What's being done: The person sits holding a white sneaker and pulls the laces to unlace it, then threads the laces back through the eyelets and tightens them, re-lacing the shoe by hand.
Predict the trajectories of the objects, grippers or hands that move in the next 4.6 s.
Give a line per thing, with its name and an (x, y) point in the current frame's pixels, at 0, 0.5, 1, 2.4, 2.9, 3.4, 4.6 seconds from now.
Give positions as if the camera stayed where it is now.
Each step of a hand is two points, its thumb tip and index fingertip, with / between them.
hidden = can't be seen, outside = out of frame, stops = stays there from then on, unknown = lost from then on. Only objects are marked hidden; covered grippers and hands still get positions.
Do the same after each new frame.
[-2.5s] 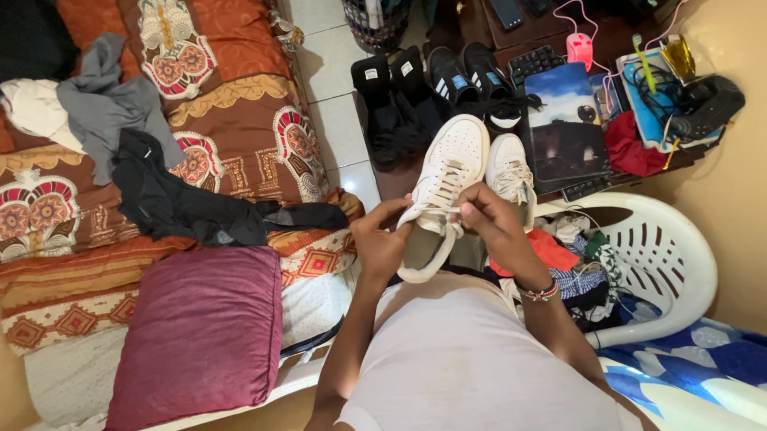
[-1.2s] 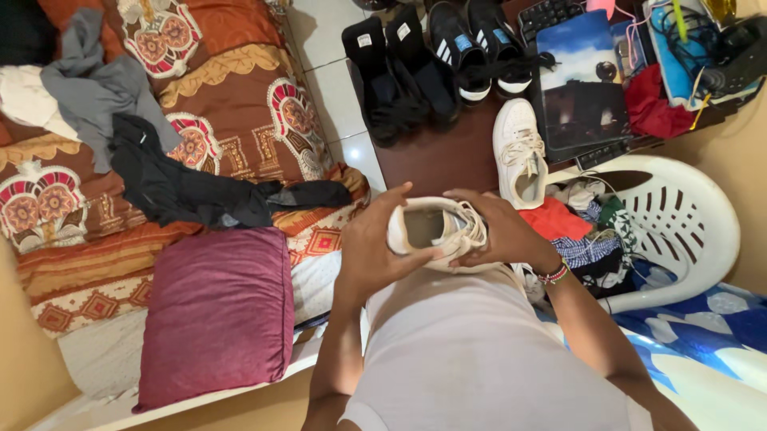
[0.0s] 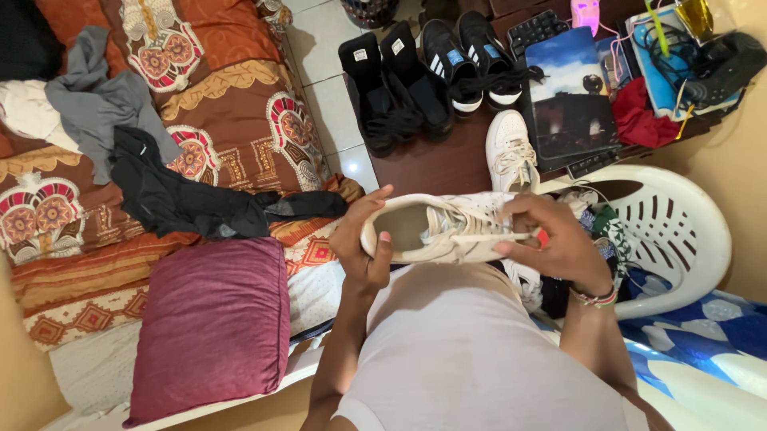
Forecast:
white sneaker: (446, 226) (448, 220) (447, 217) (444, 215) (454, 221) (438, 210) (438, 217)
white shoelace: (470, 224) (470, 217) (470, 230) (475, 219) (465, 223) (462, 204) (451, 212)
left hand: (385, 231)/(381, 203) (384, 223)/(379, 195) (387, 223)/(382, 195) (378, 222)/(372, 196) (397, 226)/(392, 200) (374, 224)/(363, 203) (387, 234)/(377, 209)
right hand: (494, 246)/(498, 220) (528, 237)/(504, 210) (507, 248)/(510, 250) (553, 227)/(555, 235) (469, 259)/(473, 244) (527, 222)/(513, 221) (459, 229)/(462, 213)

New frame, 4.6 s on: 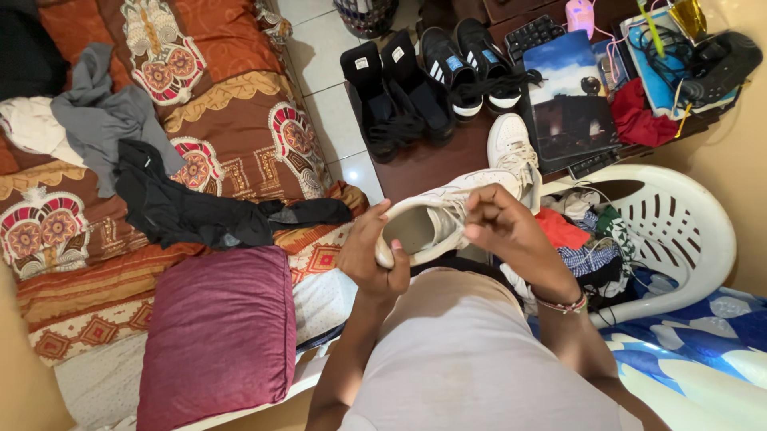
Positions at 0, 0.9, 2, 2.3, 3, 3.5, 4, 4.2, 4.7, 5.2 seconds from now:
white sneaker: (443, 219) (405, 209) (434, 195) (450, 194) (454, 200) (458, 212) (461, 214) (463, 217) (468, 233) (456, 236)
white shoelace: (457, 213) (410, 213) (450, 191) (457, 185) (470, 197) (471, 210) (478, 212) (482, 213) (501, 215) (482, 242)
left hand: (394, 237)/(383, 212) (357, 225)/(345, 206) (388, 222)/(371, 194) (405, 222)/(391, 195) (389, 224)/(374, 200) (400, 230)/(389, 207) (407, 229)/(398, 205) (410, 227)/(401, 203) (423, 246)/(418, 230) (402, 238)/(393, 219)
right hand: (465, 230)/(467, 214) (438, 268)/(437, 243) (439, 215)/(445, 203) (451, 207)/(454, 199) (479, 231)/(480, 212) (477, 230)/(472, 216) (495, 208)/(486, 196) (499, 234)/(485, 209) (547, 187)/(544, 162) (493, 233)/(479, 217)

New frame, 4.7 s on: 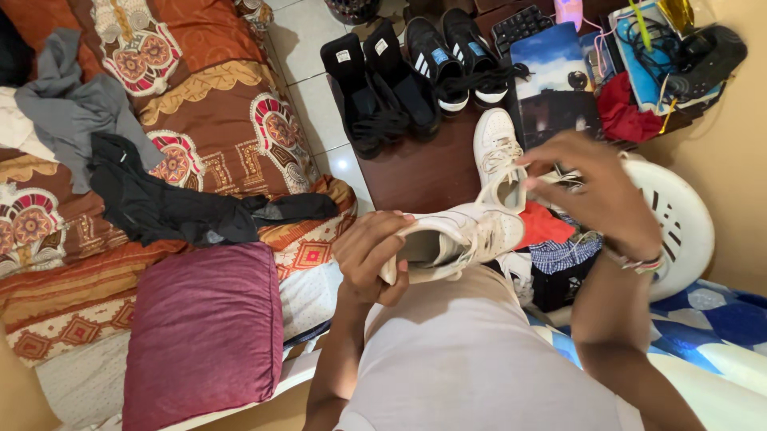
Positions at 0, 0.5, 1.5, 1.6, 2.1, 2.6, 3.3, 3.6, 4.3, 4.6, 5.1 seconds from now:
white sneaker: (451, 239) (439, 241) (405, 205) (413, 206) (425, 218) (436, 215) (439, 236) (436, 232) (426, 226) stops
white shoelace: (484, 218) (465, 247) (432, 214) (442, 214) (463, 221) (458, 212) (455, 229) (451, 226) (439, 229) (437, 224) (449, 223)
left hand: (405, 252)/(400, 237) (384, 244)/(375, 225) (352, 265)/(335, 249) (366, 268)/(350, 252) (383, 268)/(371, 259) (375, 255)/(360, 236) (383, 247)/(373, 225) (380, 237)/(371, 219) (362, 223)/(354, 205) (359, 220)/(350, 202) (352, 225)/(344, 208)
right hand: (530, 191)/(527, 164) (477, 238)/(462, 222) (469, 262)/(467, 209) (453, 253)/(454, 220) (469, 246)/(475, 239) (454, 243)/(459, 233) (473, 252)/(451, 238) (477, 246)/(458, 232) (456, 259)/(450, 238) (453, 240)/(451, 217) (487, 255)/(480, 223)

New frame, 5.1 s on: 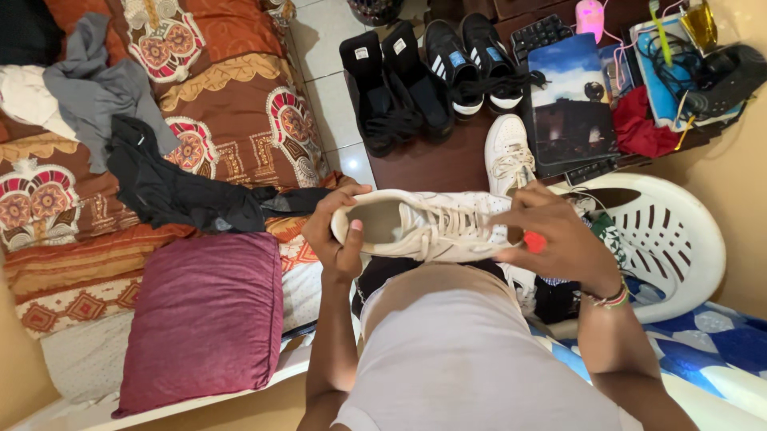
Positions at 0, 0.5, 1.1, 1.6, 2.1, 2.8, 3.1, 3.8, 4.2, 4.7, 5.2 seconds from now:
white sneaker: (427, 224) (430, 225) (434, 226) (433, 231) (437, 229) (454, 244) (442, 230) (433, 217) (429, 219) (431, 219) (434, 234)
white shoelace: (455, 223) (454, 225) (450, 227) (448, 232) (452, 228) (470, 237) (452, 219) (450, 211) (453, 217) (453, 214) (446, 234)
left hand: (359, 218)/(352, 201) (361, 220)/(354, 203) (368, 230)/(358, 211) (374, 234)/(366, 217) (380, 230)/(372, 214) (395, 228)/(391, 211) (377, 225)/(371, 209) (366, 219)/(359, 203) (361, 221)/(353, 205) (363, 222)/(354, 207) (373, 224)/(367, 206)
right hand: (491, 257)/(486, 225) (476, 271)/(478, 259) (468, 246)/(465, 228) (456, 250)/(458, 239) (463, 236)/(467, 227) (461, 214)/(458, 202) (455, 255)/(461, 239) (457, 247)/(459, 224) (483, 253)/(484, 244) (485, 243)/(483, 234) (469, 240)/(457, 226)

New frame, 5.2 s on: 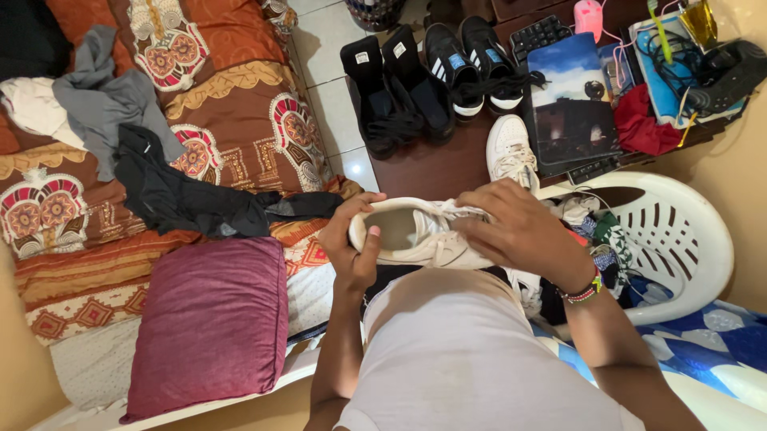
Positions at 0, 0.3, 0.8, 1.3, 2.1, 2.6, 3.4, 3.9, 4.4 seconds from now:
white sneaker: (436, 233) (448, 249) (442, 237) (435, 225) (442, 225) (440, 215) (451, 231) (453, 234) (445, 233)
white shoelace: (448, 233) (463, 245) (459, 237) (462, 230) (462, 219) (476, 211) (470, 235) (470, 233) (464, 230)
left hand: (375, 225)/(369, 207) (384, 223)/(384, 205) (379, 211)/(378, 193) (372, 213)/(366, 189) (383, 222)/(375, 204) (364, 214)/(357, 198) (393, 227)/(385, 211) (395, 232)/(389, 215) (379, 228)/(373, 212)
right hand: (471, 239)/(459, 225) (478, 271)/(495, 261) (488, 263)/(484, 252) (485, 258)/(487, 248) (469, 237)/(473, 224) (703, 217)/(673, 232) (462, 205)/(464, 201) (475, 218)/(473, 209) (498, 188)/(501, 167)

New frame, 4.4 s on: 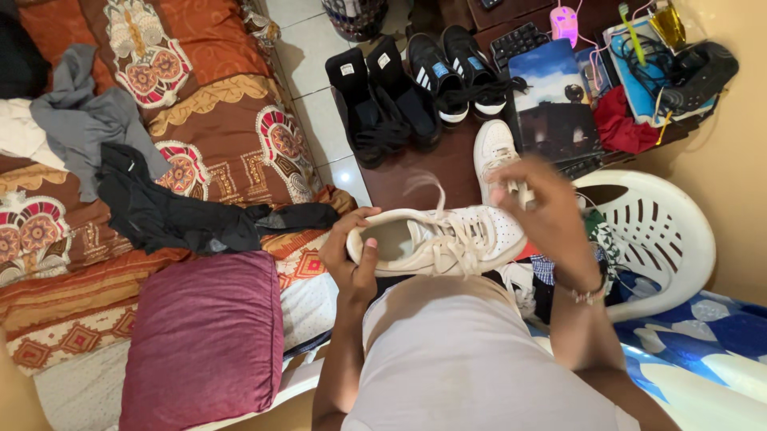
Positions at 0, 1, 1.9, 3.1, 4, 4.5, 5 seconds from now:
white sneaker: (437, 239) (423, 219) (421, 225) (423, 226) (423, 229) (436, 250) (421, 241)
white shoelace: (455, 236) (440, 211) (440, 226) (438, 231) (440, 229) (461, 240) (438, 243)
left hand: (372, 237)/(365, 222) (348, 233)/(339, 218) (352, 237)/(342, 223) (357, 240)/(345, 227) (357, 241)/(346, 227) (375, 247)/(368, 230) (357, 239)/(349, 223)
right hand: (487, 193)/(488, 172) (587, 242)/(568, 248) (466, 253)/(467, 247) (448, 236)/(450, 228) (445, 230)/(451, 215) (507, 174)/(519, 155) (463, 244)/(452, 232)

